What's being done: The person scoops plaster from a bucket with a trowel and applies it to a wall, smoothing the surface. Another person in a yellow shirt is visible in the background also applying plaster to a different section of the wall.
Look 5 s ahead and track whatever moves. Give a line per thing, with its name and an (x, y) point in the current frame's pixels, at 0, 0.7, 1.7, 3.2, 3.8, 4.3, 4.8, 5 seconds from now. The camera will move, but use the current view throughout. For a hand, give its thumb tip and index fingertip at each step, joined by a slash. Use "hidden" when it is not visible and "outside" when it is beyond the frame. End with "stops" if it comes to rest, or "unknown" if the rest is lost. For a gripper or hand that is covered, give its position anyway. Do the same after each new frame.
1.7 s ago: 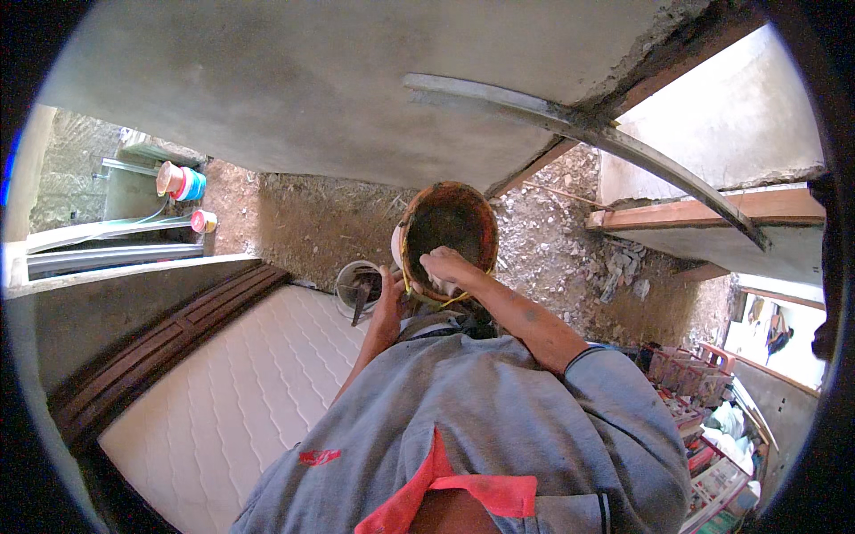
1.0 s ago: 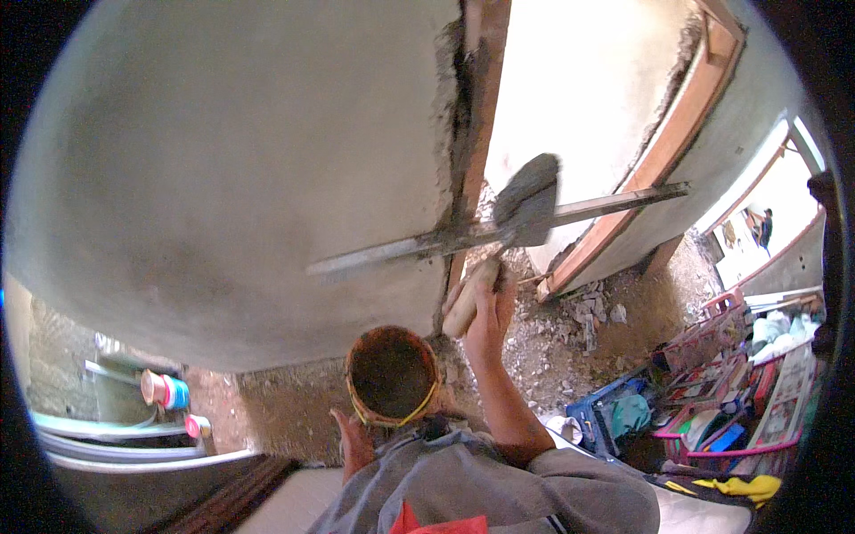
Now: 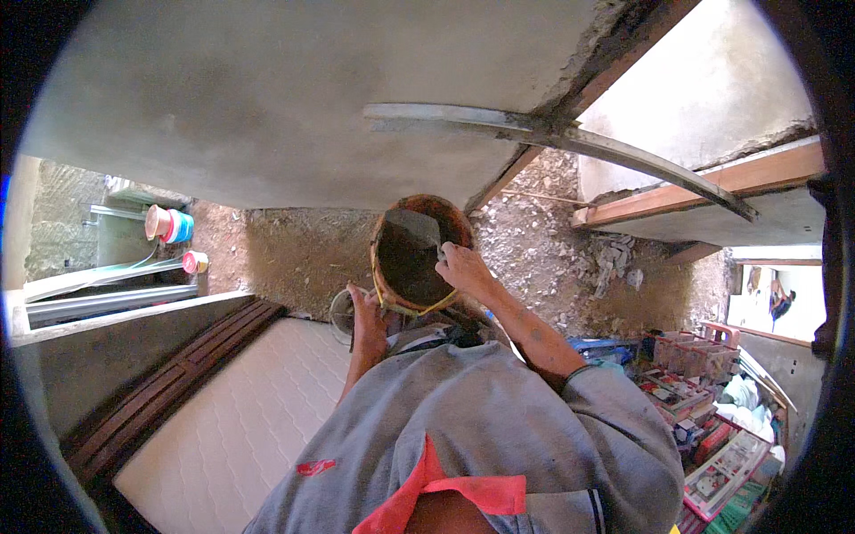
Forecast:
steel trowel with wooden handle: (425, 242) (427, 256) (501, 213) (463, 203) (529, 147) (567, 143) (472, 228) (522, 133)
right hand: (441, 263)/(446, 253) (425, 268)/(432, 263) (509, 252)/(500, 239) (459, 236)/(466, 227) (545, 167)/(548, 161) (593, 156)/(590, 140) (493, 237)/(497, 226) (533, 175)/(532, 170)

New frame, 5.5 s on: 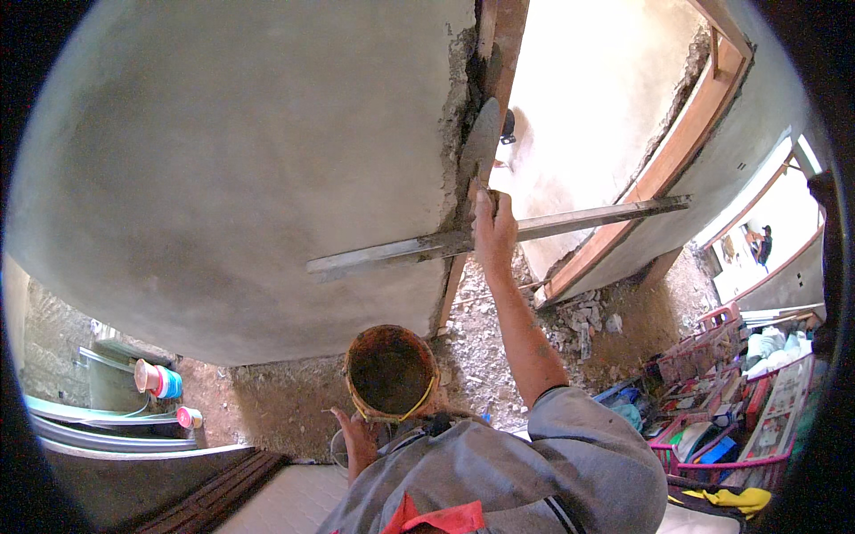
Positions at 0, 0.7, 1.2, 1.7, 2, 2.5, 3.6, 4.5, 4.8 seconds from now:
orange plaster bucket with yellow handle: (391, 372) (382, 374) (386, 362) (396, 360) (400, 357) (397, 352) hidden hidden hidden
steel trowel with wooden handle: (478, 170) (447, 180) (423, 337) (516, 162) (538, 92) (494, 150) (432, 72) (436, 75) (426, 73)
left hand: (331, 410)/(371, 403) (323, 412)/(360, 406) (328, 397)/(368, 387) (335, 383)/(374, 383) (340, 377)/(376, 377) (335, 375)/(369, 376) unknown
right hand: (482, 195)/(487, 195) (442, 202)/(449, 203) (439, 340)/(445, 327) (537, 182)/(550, 175) (569, 111)/(583, 108) (478, 174)/(482, 171) (432, 67)/(430, 78) (426, 76)/(423, 83) (416, 72)/(417, 79)

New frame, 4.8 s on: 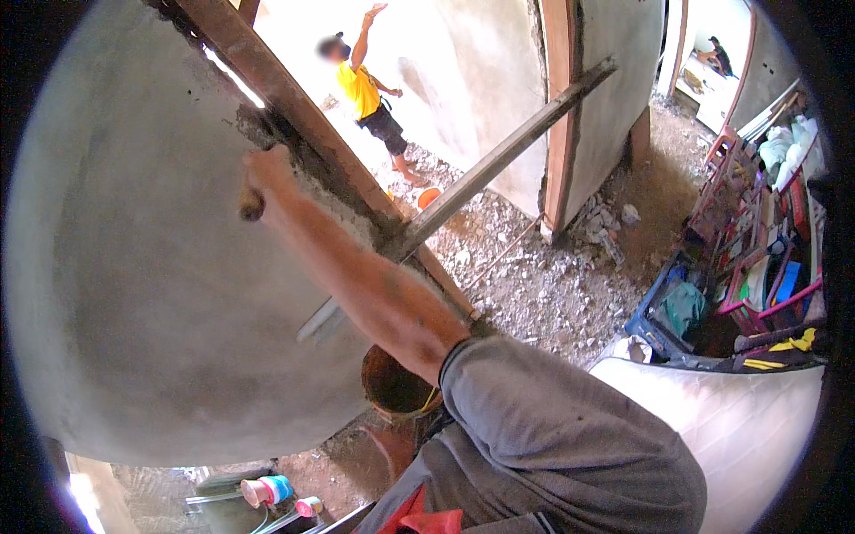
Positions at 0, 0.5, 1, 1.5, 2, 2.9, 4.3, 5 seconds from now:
steel trowel with wooden handle: (258, 150) (396, 322) (442, 379) (455, 382) (446, 378) (437, 218) (446, 394) (417, 211)
right hand: (247, 158)/(258, 157) (409, 336)/(417, 328) (439, 388)/(453, 382) (457, 392)/(466, 385) (448, 383)/(457, 378) (417, 258)/(427, 249) (448, 411)/(462, 404) (403, 268)/(415, 247)

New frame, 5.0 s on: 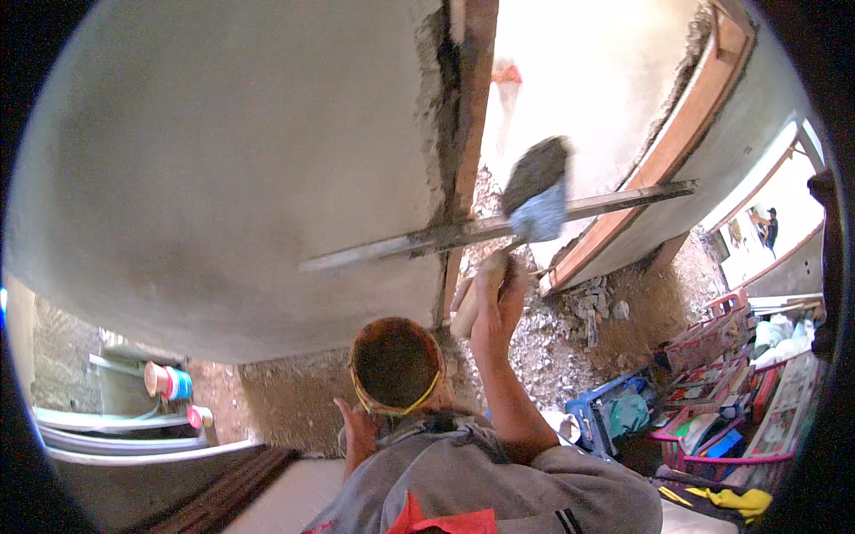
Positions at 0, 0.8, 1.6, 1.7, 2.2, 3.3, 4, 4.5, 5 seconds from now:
steel trowel with wooden handle: (524, 228) (424, 286) (403, 371) (396, 380) (406, 376) (424, 258) (413, 380) (410, 375) (619, 172)
right hand: (484, 274)/(496, 257) (417, 301)/(419, 293) (404, 404)/(408, 401) (390, 408)/(397, 407) (425, 387)/(426, 393) (414, 298)/(430, 281) (399, 406)/(412, 404) (428, 385)/(427, 392) (508, 164)/(556, 169)

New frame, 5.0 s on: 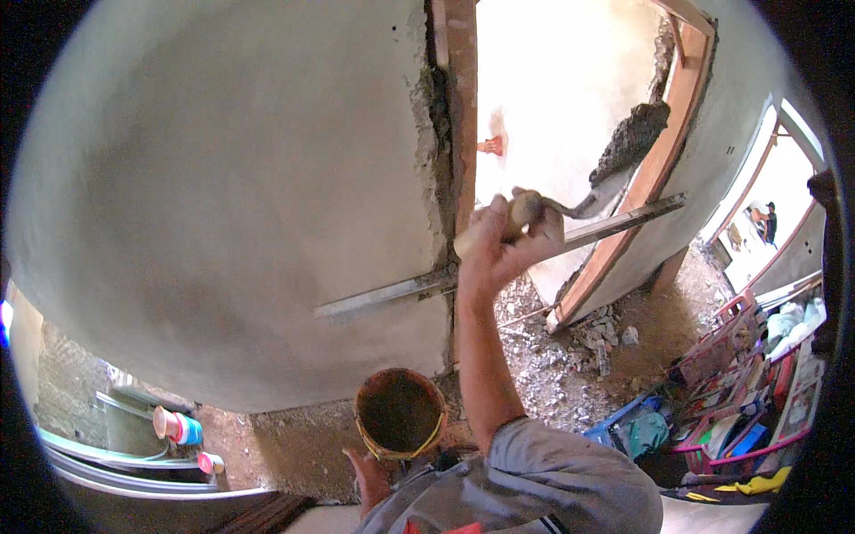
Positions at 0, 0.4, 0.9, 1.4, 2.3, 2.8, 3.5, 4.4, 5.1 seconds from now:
steel trowel with wooden handle: (590, 194) (442, 219) (442, 306) (415, 414) (479, 271) (427, 111) (416, 416) (530, 209) (420, 295)
right hand: (495, 201)/(537, 200) (398, 239)/(411, 228) (432, 349)/(445, 328) (419, 430)/(425, 427) (472, 318)/(475, 305) (401, 130)/(430, 118) (420, 433)/(430, 427) (483, 254)/(509, 236) (414, 337)/(425, 315)

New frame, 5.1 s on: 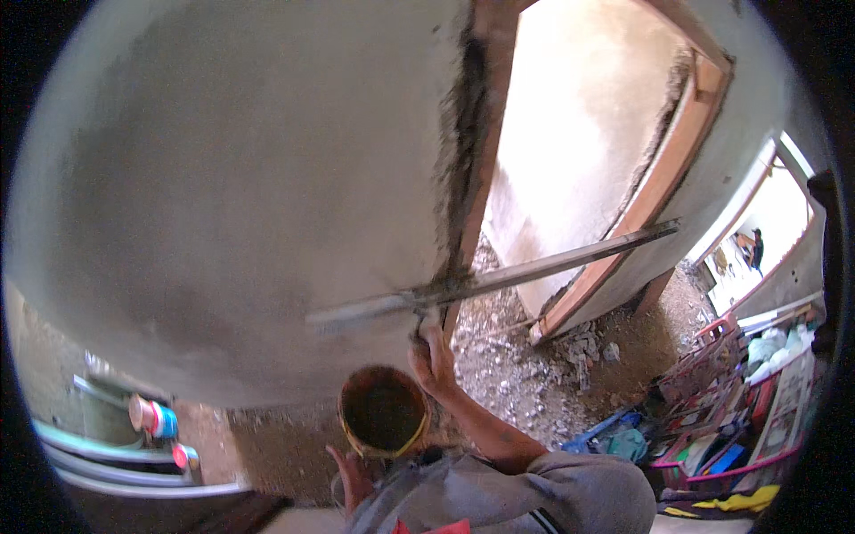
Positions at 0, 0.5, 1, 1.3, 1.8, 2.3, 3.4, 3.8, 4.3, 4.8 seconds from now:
orange plaster bucket with yellow handle: (383, 411) (391, 415) (394, 418) (390, 412) (383, 404) (383, 405) (385, 410) (378, 403) (392, 403) (405, 406)
steel trowel with wooden handle: (419, 308) (403, 416) (405, 434) (403, 424) (597, 214) (489, 185) (438, 167) (448, 274) (523, 141) (545, 24)
left hand: (326, 448)/(361, 437) (332, 454)/(368, 446) (337, 455)/(372, 450) (334, 452)/(370, 444) (325, 438)/(363, 432) (325, 440)/(363, 434) (327, 444)/(366, 438) (321, 440)/(360, 429) (334, 434)/(372, 430) (341, 428)/(380, 428)
right hand: (411, 350)/(423, 329) (401, 434)/(408, 428) (399, 448)/(412, 445) (420, 427)/(421, 434) (527, 247)/(542, 233) (421, 227)/(433, 209) (442, 197)/(430, 198) (462, 303)/(472, 288) (559, 160)/(568, 150) (594, 32)/(605, 22)

